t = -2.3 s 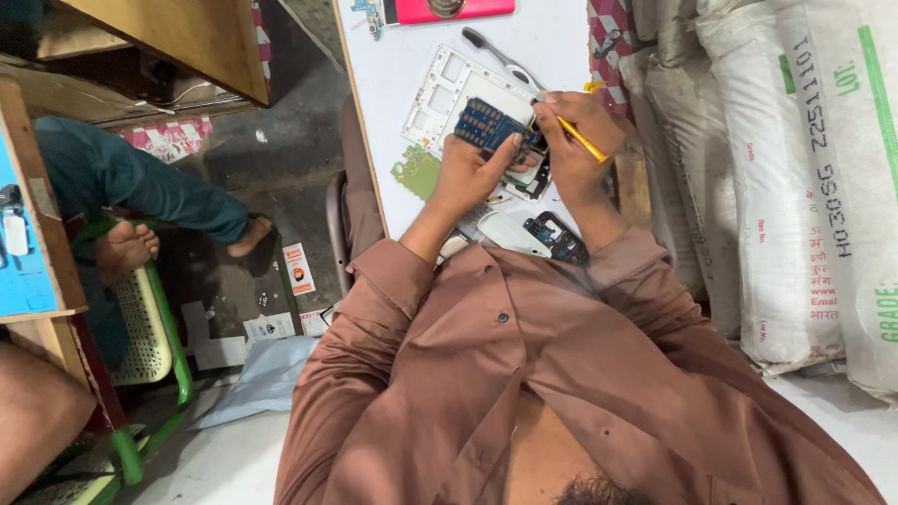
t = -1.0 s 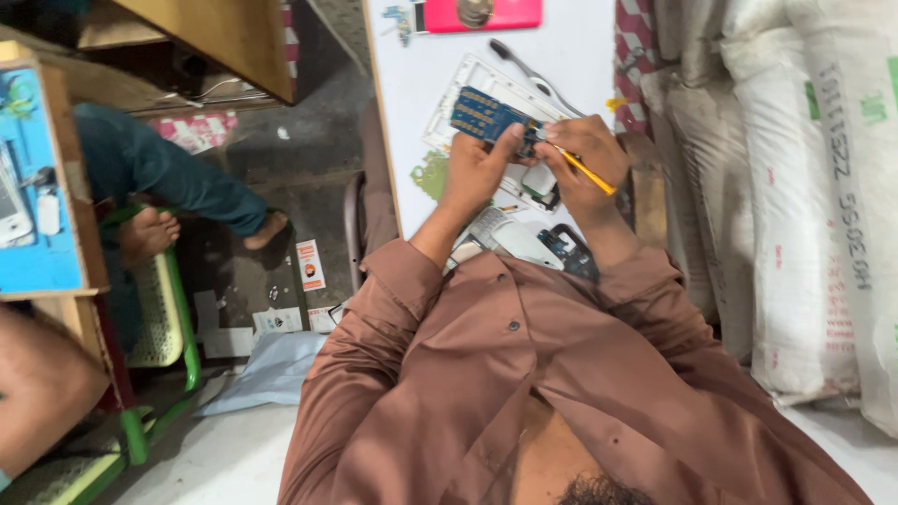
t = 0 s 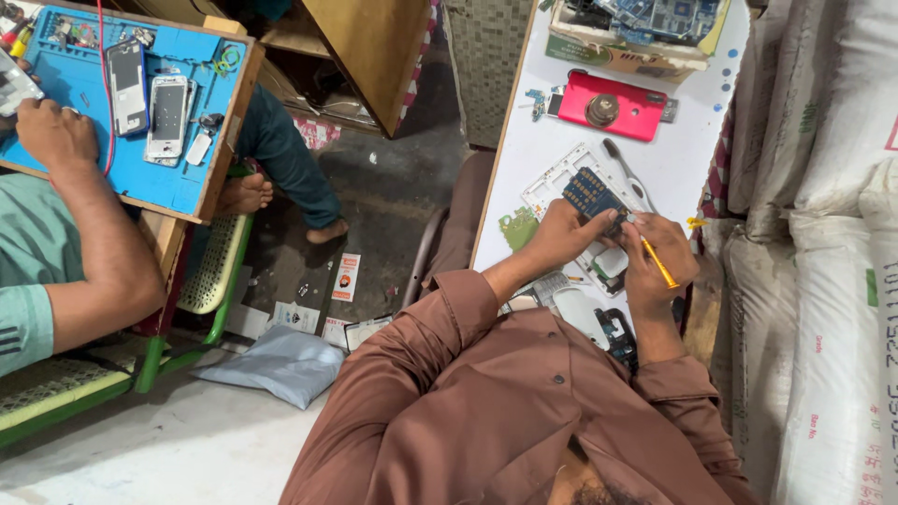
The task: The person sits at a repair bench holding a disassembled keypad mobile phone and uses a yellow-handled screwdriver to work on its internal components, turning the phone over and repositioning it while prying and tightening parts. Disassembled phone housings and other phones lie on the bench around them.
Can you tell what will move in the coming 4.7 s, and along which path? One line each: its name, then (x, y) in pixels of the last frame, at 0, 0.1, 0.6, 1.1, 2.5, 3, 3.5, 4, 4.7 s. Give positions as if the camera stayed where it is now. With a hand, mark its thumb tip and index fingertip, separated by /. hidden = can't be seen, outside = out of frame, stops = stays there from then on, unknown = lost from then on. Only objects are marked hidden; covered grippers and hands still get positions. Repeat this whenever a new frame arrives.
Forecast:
yellow-handled screwdriver: (654, 257) (654, 256) (672, 259) (663, 258) (660, 254) (641, 262) (656, 262) (646, 259) (641, 266)
right hand: (625, 223)/(636, 223) (634, 220)/(643, 220) (642, 225)/(654, 224) (631, 228)/(644, 214) (632, 224)/(642, 226) (619, 228)/(630, 229) (629, 226)/(637, 227) (620, 227)/(631, 227) (615, 233)/(627, 233)

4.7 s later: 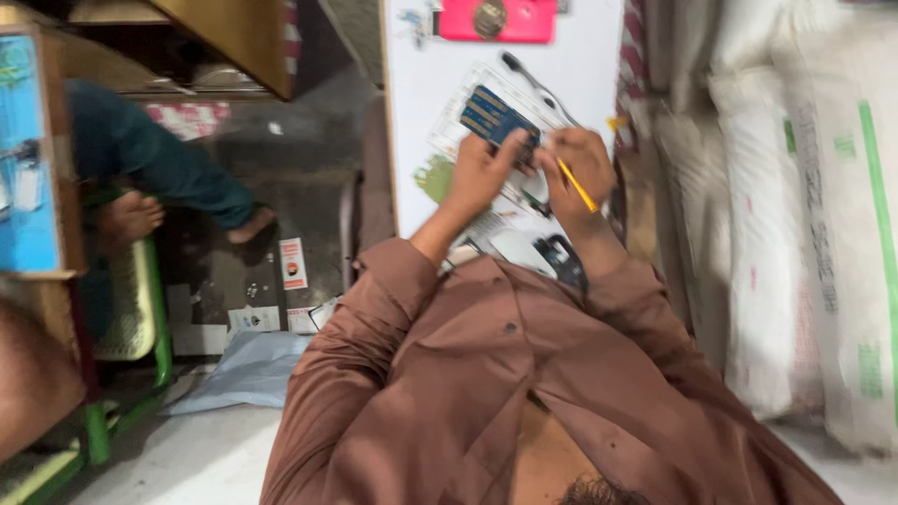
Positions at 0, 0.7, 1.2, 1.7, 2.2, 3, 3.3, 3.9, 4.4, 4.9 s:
left hand: (523, 135)/(530, 143) (518, 137)/(525, 149) (521, 140)/(530, 155) (521, 136)/(528, 149) (514, 133)/(512, 136) (517, 135)/(523, 147) (518, 137)/(521, 145) (512, 132)/(512, 139) (522, 132)/(518, 141) (528, 127)/(525, 133)
right hand: (539, 151)/(551, 148) (532, 155)/(541, 150) (535, 154)/(543, 149) (543, 155)/(565, 148) (532, 160)/(548, 152) (530, 164)/(549, 154) (529, 163)/(549, 156) (528, 168)/(548, 161) (531, 163)/(548, 157) (534, 157)/(552, 150)

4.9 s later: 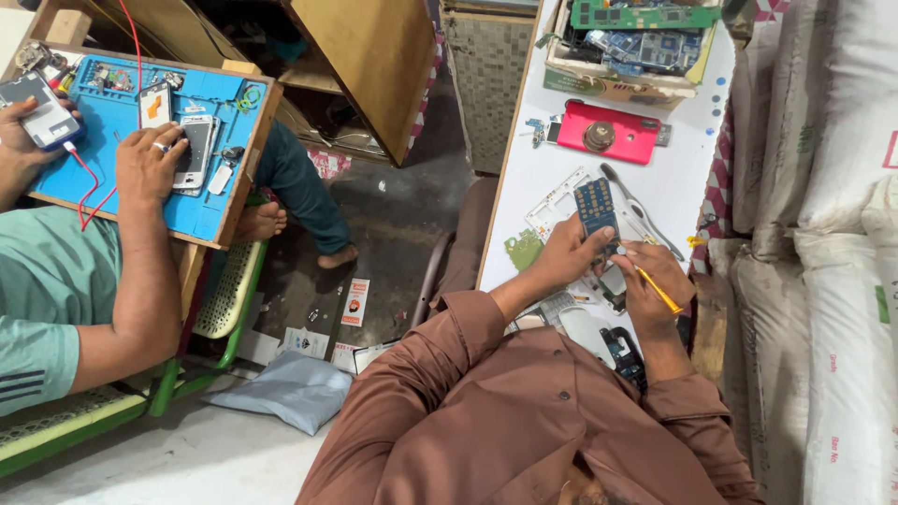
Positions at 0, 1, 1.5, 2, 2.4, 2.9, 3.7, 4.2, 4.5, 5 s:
yellow-handled screwdriver: (654, 285) (689, 279) (689, 281) (674, 281) (646, 281) (644, 287) (642, 288) (649, 287) (664, 295) (758, 278)
right hand: (611, 256)/(630, 254) (675, 253)/(651, 235) (691, 252)/(657, 233) (659, 243)/(649, 231) (616, 248)/(627, 230) (622, 245)/(630, 234) (632, 243)/(636, 241) (644, 243)/(646, 244) (664, 249)/(659, 251) (756, 237)/(780, 227)

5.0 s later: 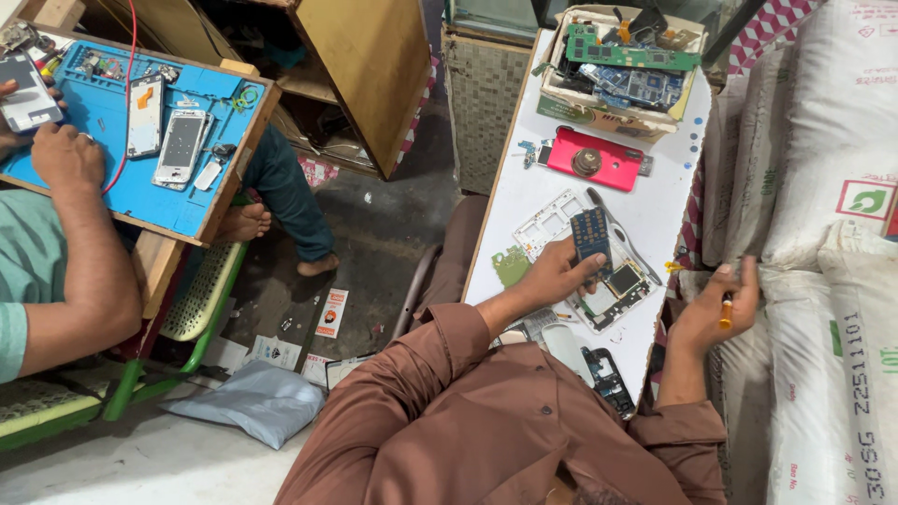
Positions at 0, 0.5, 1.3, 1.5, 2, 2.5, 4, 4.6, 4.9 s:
yellow-handled screwdriver: (727, 307) (625, 320) (621, 320) (619, 316) (621, 315) (634, 313) (616, 314) stops
right hand: (726, 268)/(748, 260) (599, 277)/(612, 256) (613, 268)/(616, 267) (615, 268)/(618, 267) (618, 268)/(622, 268) (630, 265)/(634, 270) (612, 272)/(616, 265) (615, 269)/(623, 260) (618, 268)/(622, 261)

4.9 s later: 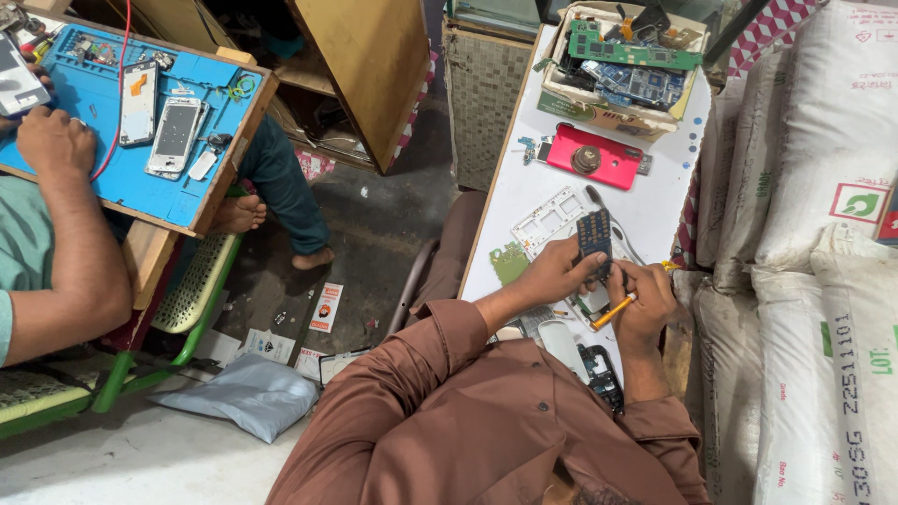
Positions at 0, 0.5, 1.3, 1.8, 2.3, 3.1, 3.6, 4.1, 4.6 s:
blue keypad phone circuit board: (595, 243) (592, 240) (592, 240) (585, 240) (573, 241) stops
yellow-handled screwdriver: (617, 309) (647, 318) (658, 320) (648, 312) (659, 332) (618, 311) stops
left hand: (602, 256)/(597, 262) (600, 253)/(596, 257) (600, 255)/(594, 258) (594, 254)/(592, 261) (581, 256)/(579, 264) (577, 252)/(577, 264) (579, 251)/(576, 261) (586, 257)/(579, 264) (586, 257)/(577, 260)
right hand: (614, 266)/(619, 259) (647, 282)/(641, 261) (663, 275)/(654, 261) (635, 277)/(638, 264) (681, 333)/(632, 284) (599, 284)/(617, 273) (594, 281)/(610, 275) (595, 278)/(609, 271) (595, 277)/(604, 269)

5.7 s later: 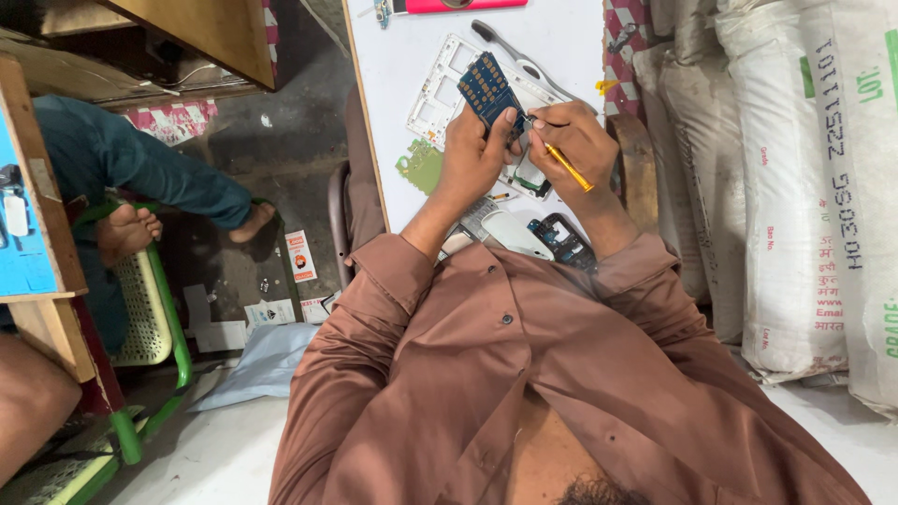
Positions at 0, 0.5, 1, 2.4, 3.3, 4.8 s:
blue keypad phone circuit board: (492, 98) (503, 92) stops
yellow-handled screwdriver: (561, 160) (579, 158) (572, 146) (567, 155) (606, 154) (605, 158)
left hand: (513, 109)/(508, 116) (525, 107)/(520, 116) (528, 101)/(520, 101) (527, 101)/(520, 107) stops
right hand: (531, 131)/(538, 126) (546, 124)/(554, 120) (539, 118)/(548, 116) (538, 119)/(547, 120) (607, 132)/(565, 104) (606, 132)/(566, 94)

